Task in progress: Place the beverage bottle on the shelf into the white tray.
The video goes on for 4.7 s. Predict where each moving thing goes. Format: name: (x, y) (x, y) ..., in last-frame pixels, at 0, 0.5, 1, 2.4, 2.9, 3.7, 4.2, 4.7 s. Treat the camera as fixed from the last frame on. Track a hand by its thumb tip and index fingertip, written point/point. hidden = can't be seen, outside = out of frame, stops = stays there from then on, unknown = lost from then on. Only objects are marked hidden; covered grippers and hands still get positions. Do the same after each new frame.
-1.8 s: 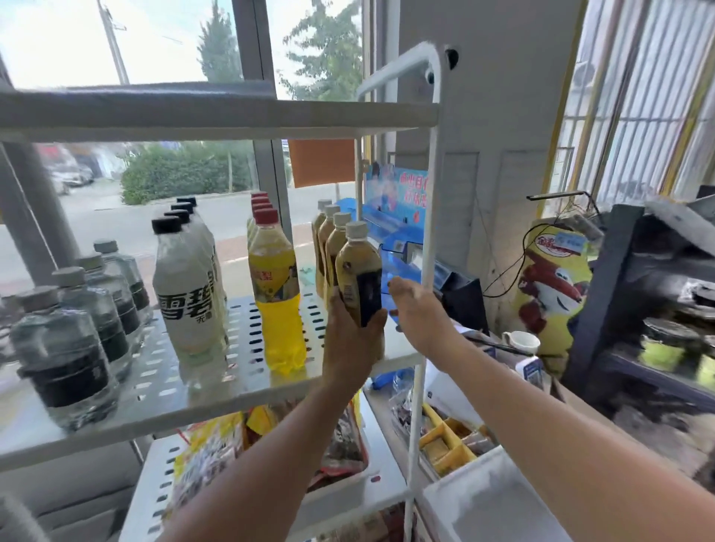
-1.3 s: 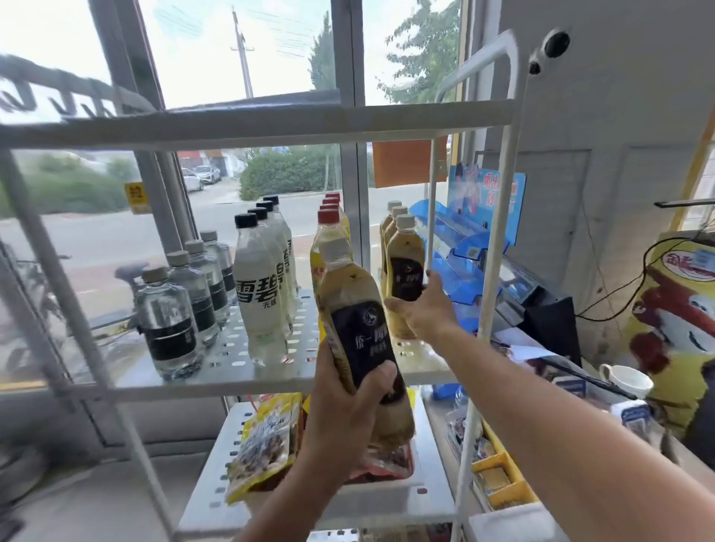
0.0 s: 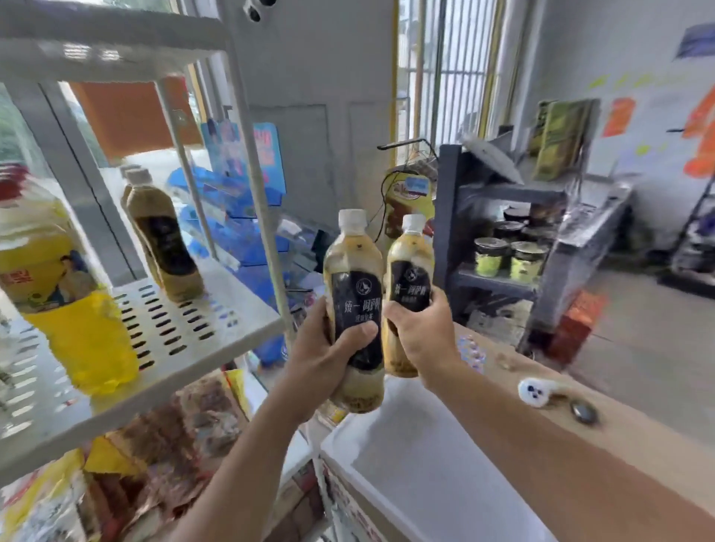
milk tea bottle with dark label: (354, 313) (404, 376) (402, 419) (382, 439) stops
milk tea bottle with dark label: (409, 296) (439, 393) (431, 447) (408, 459) stops
milk tea bottle with dark label: (163, 237) (163, 237) (163, 237) (163, 237) (163, 237) (165, 231) (155, 247) (116, 270)
milk tea bottle with dark label: (131, 201) (131, 201) (131, 201) (131, 201) (131, 201) (131, 201) (131, 201) (153, 207)
left hand: (374, 327)/(360, 307) (419, 381)/(406, 368) (399, 432)/(393, 397) (310, 348)/(306, 345) (196, 274)/(173, 260) (192, 225)/(152, 233) (181, 223)/(151, 235) (160, 251)/(122, 265)
right hand: (383, 303)/(404, 290) (417, 388)/(443, 395) (413, 446)/(433, 457) (342, 306)/(331, 277) (224, 270)/(217, 246) (220, 258)/(218, 251) (208, 253)/(211, 252) (141, 209)/(182, 223)

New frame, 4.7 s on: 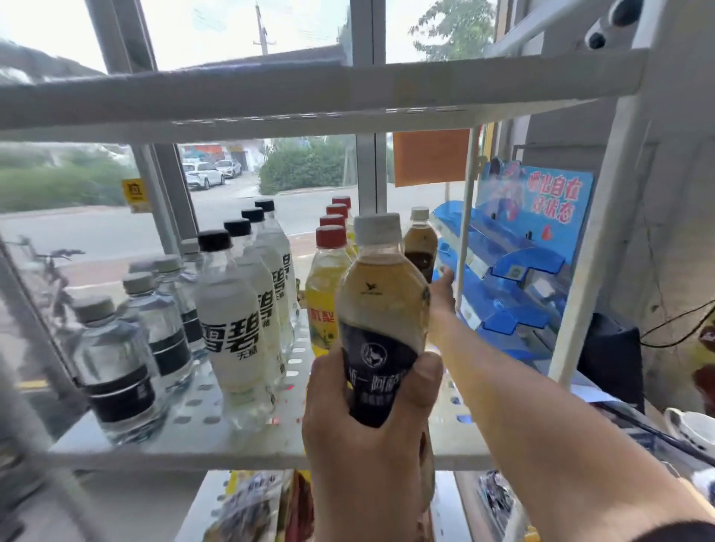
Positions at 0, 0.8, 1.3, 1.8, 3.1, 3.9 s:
milk tea bottle with dark label: (382, 352) (322, 364) (613, 491) outside outside outside
milk tea bottle with dark label: (420, 255) (431, 344) outside outside outside outside
left hand: (447, 381)/(392, 358) (361, 375)/(336, 372) outside outside outside (341, 404)/(293, 341)
right hand: (411, 258)/(436, 271) (393, 355)/(415, 352) outside outside outside (400, 403)/(407, 355)

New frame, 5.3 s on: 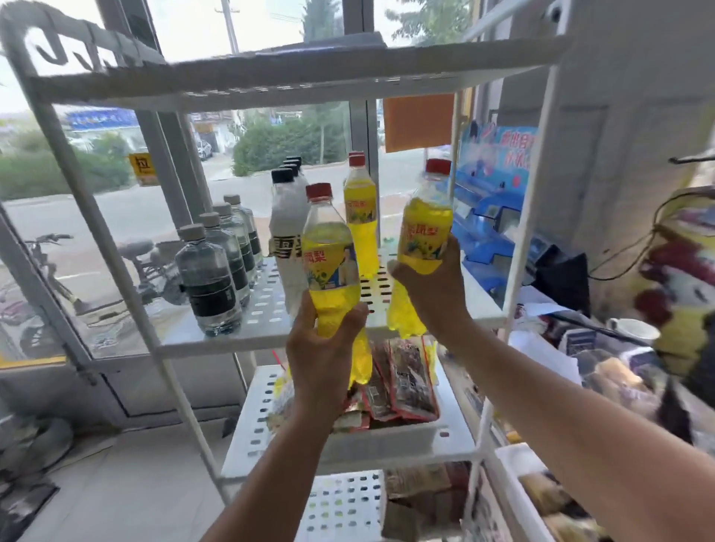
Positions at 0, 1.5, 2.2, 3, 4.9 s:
yellow soda bottle with red cap: (333, 285) outside outside hidden hidden
yellow soda bottle with red cap: (422, 248) outside outside outside outside
left hand: (365, 303)/(342, 284) outside outside (542, 358)/(533, 330) (397, 243)/(366, 224)
right hand: (390, 264)/(423, 236) outside outside (611, 360)/(604, 318) (359, 205)/(362, 213)

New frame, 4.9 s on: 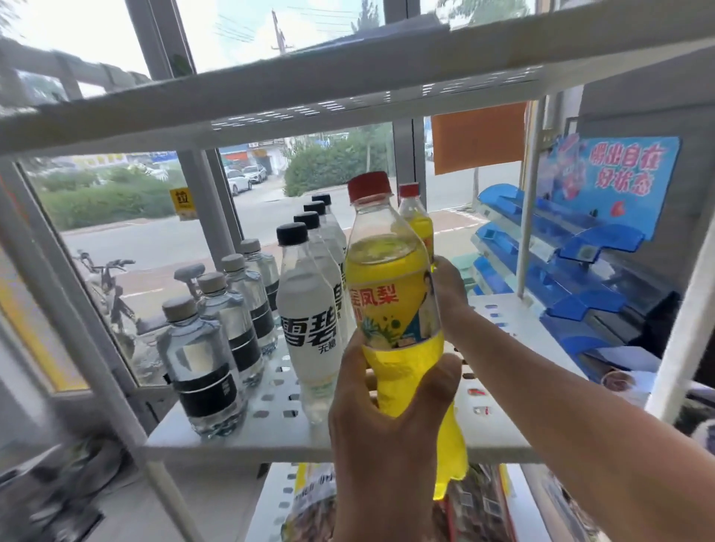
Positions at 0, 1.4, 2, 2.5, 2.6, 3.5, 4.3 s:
yellow soda bottle with red cap: (400, 332) outside outside outside stops
yellow soda bottle with red cap: (417, 237) hidden outside outside stops
Sprite bottle with black cap: (309, 326) (309, 326) (309, 326) (309, 326) (309, 326) (309, 326) (255, 379)
Sprite bottle with black cap: (331, 285) (331, 285) (331, 285) (331, 285) (331, 285) (331, 285) (318, 303)
left hand: (468, 370)/(409, 316) outside outside outside outside (378, 394)/(310, 332) (287, 415)/(247, 369)

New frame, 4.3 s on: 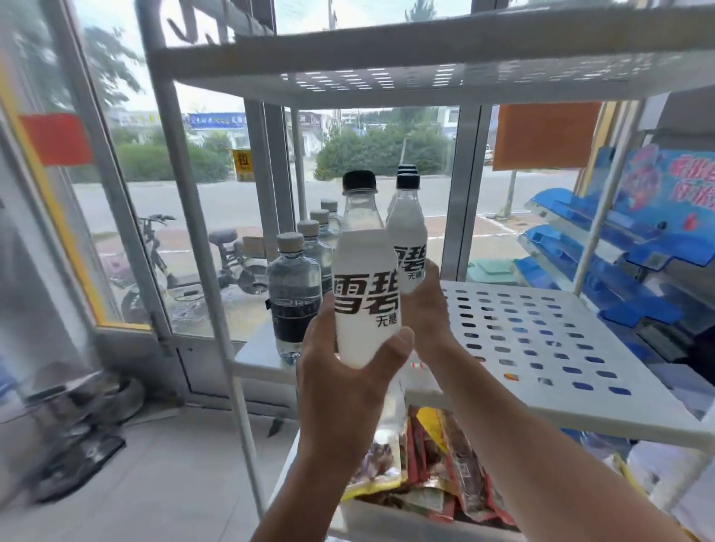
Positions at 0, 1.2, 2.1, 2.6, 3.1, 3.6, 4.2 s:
Sprite bottle with black cap: (366, 307) outside outside outside stops
Sprite bottle with black cap: (407, 259) outside outside outside stops
left hand: (409, 334)/(366, 295) outside outside outside (645, 512)/(626, 444) (438, 375)/(422, 326) (422, 270)/(379, 240)
right hand: (374, 284)/(406, 261) outside outside outside (714, 509)/outside (477, 376)/(486, 330) (444, 270)/(456, 248)

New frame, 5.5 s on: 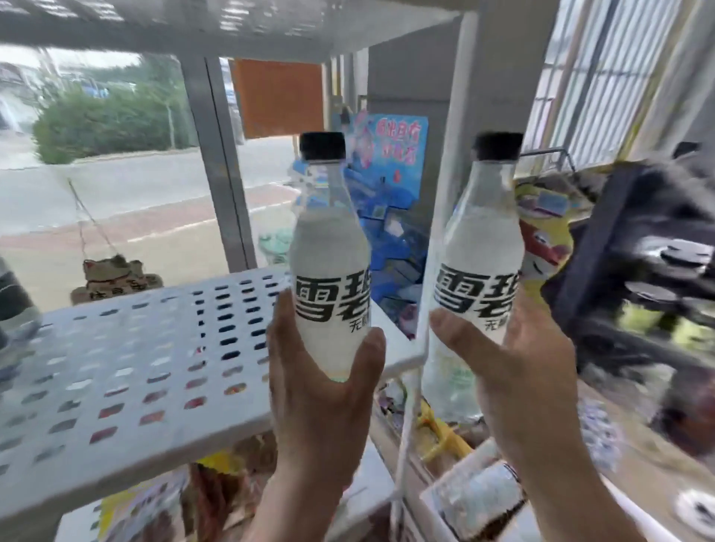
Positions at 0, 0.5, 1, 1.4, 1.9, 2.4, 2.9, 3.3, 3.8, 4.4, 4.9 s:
Sprite bottle with black cap: (331, 285) (644, 416) outside outside outside outside hidden hidden hidden hidden hidden
Sprite bottle with black cap: (475, 285) outside outside outside outside outside hidden hidden hidden hidden hidden
clear water bottle with black label: outside outside outside outside outside outside outside outside outside outside (66, 303)
left hand: (378, 339)/(295, 282) (675, 465)/(620, 421) outside outside outside (591, 484)/(561, 454) (402, 388)/(369, 338) (116, 424)/(40, 368) outside outside outside
right hand: (427, 319)/(454, 287) outside outside outside outside outside/(693, 513) (435, 397)/(427, 338) (200, 409)/(197, 341) (3, 397)/(26, 330) outside outside/(36, 298)

